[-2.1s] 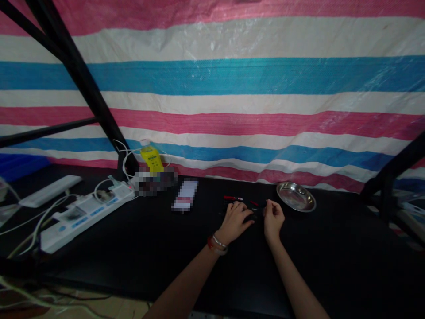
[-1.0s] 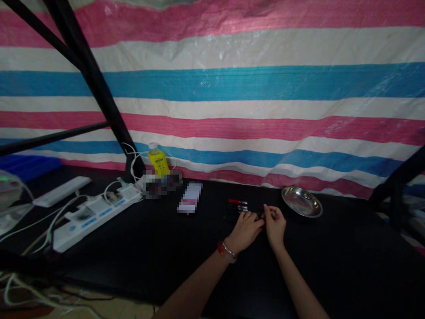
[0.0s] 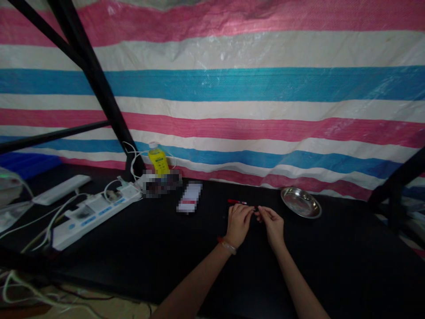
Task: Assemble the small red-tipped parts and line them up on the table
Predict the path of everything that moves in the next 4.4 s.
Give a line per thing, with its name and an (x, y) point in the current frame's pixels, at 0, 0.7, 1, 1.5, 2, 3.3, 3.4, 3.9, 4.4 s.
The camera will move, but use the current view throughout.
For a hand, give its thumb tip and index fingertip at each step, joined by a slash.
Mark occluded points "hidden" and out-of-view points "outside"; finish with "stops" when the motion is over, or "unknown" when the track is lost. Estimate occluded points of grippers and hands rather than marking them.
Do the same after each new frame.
black pen with white label: hidden hidden hidden (240, 213) (240, 214) (242, 204) (244, 205) (250, 210) (248, 208)
left hand: (251, 212)/(256, 209) (254, 214)/(256, 213) (254, 215)/(254, 210) (238, 211)/(237, 209) (240, 216)/(238, 212) (242, 208)/(242, 205) (244, 210)/(245, 205) (249, 214)/(251, 210) (247, 212)/(250, 207)

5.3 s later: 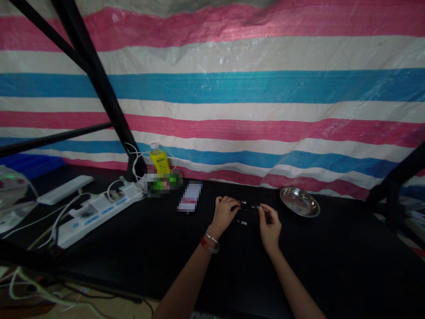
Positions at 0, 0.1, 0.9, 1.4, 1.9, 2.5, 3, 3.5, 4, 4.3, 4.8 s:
black pen with white label: (248, 206) (248, 206) (235, 212) stops
left hand: (240, 207)/(242, 207) (240, 208)/(241, 207) (226, 212)/(227, 209) (220, 207)/(225, 209) (222, 204)/(227, 204) (234, 204)/(239, 203) (246, 213)/(252, 212) (264, 233)/(270, 223) (258, 229)/(265, 228) (258, 227)/(267, 224) (257, 220)/(265, 217)
right hand: (262, 209)/(261, 205) (261, 209)/(261, 205) (246, 214)/(245, 213) (244, 215)/(244, 214) (245, 214)/(245, 212) (266, 207)/(265, 205) (265, 207)/(260, 203) (273, 209)/(268, 204) (266, 213)/(265, 208) (264, 213)/(264, 209) (260, 213)/(258, 211)

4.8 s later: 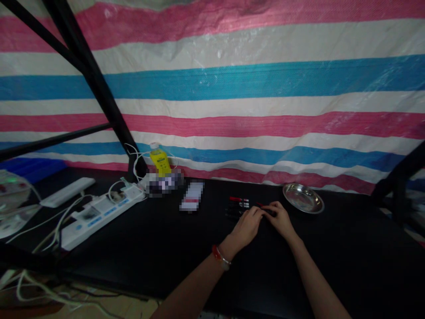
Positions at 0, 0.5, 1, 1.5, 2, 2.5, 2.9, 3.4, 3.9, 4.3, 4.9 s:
black pen with white label: (238, 205) (238, 205) (238, 205) (238, 205) (238, 205) (238, 205) (238, 205) (243, 207) (244, 207) (244, 209) (251, 203)
small dark pen cap: (262, 210) (261, 206) (258, 208) (260, 209) (258, 209) (258, 208) (261, 202) (267, 201) stops
left hand: (261, 218)/(268, 214) (258, 212)/(262, 208) (256, 212)/(258, 213) (257, 213)/(259, 212) (257, 210)/(256, 208) (256, 212)/(260, 204) (245, 203)/(247, 199) (242, 207)/(240, 206) (243, 207)/(241, 207) (244, 208)/(242, 207) (250, 205)/(250, 202)
right hand: (263, 211)/(261, 208) (264, 207)/(263, 205) (263, 210)/(260, 207) (263, 210)/(262, 207) (263, 210)/(261, 209) (261, 214)/(256, 202) (264, 207)/(260, 201) (268, 203)/(268, 199) stops

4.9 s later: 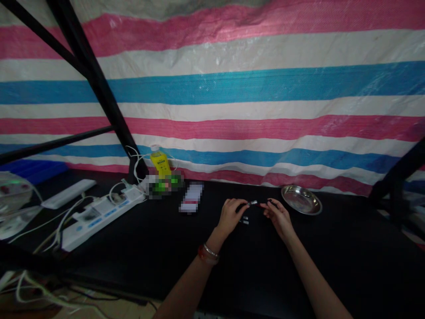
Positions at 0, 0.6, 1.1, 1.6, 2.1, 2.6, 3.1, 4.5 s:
black pen with white label: (248, 204) (254, 209) (254, 207) (255, 207) (256, 207) (255, 205) (257, 206) (253, 205)
left hand: (248, 206)/(249, 203) (254, 213)/(256, 209) (254, 212)/(255, 208) (256, 215)/(257, 207) (249, 211)/(251, 210) (246, 208)/(247, 208) (248, 209)/(248, 209) (249, 210)/(253, 203)
right hand: (268, 203)/(269, 200) (264, 204)/(267, 200) (261, 207)/(261, 205) (259, 208)/(263, 206) (266, 206)/(270, 201) (266, 205)/(267, 204) (269, 204)/(270, 203) (259, 207)/(259, 206)

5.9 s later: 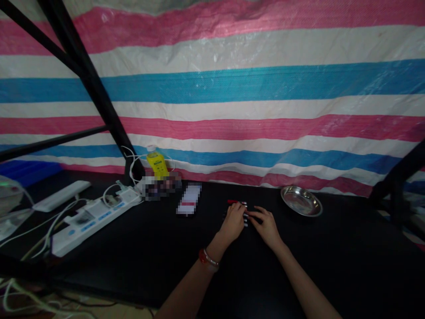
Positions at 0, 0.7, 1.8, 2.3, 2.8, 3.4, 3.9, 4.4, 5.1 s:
black pen with white label: (245, 214) (230, 209) stops
left hand: (240, 216)/(248, 213) (238, 214)/(245, 213) (251, 220)/(254, 215) (256, 225)/(262, 219) (256, 225)/(260, 223) (254, 225)/(259, 223) (257, 225)/(261, 218) (256, 225)/(260, 225) (258, 223)/(259, 223)
right hand: (250, 217)/(246, 213) (269, 209)/(266, 205) (259, 217)/(257, 214) (270, 213)/(269, 210) stops

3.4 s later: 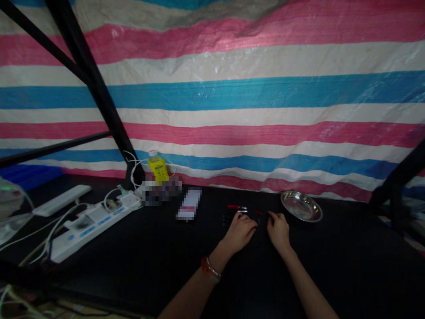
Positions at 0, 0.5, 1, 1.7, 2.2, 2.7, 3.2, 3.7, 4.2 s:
left hand: (255, 230)/(260, 229) (258, 231)/(262, 223) (257, 230)/(260, 231) (258, 229)/(259, 229) (257, 224)/(260, 223) (255, 221)/(259, 220) stops
right hand: (270, 218)/(267, 212) (270, 217)/(266, 214) (269, 217)/(267, 215) (270, 217)/(268, 215) (263, 212)/(264, 209) (262, 213)/(263, 210) stops

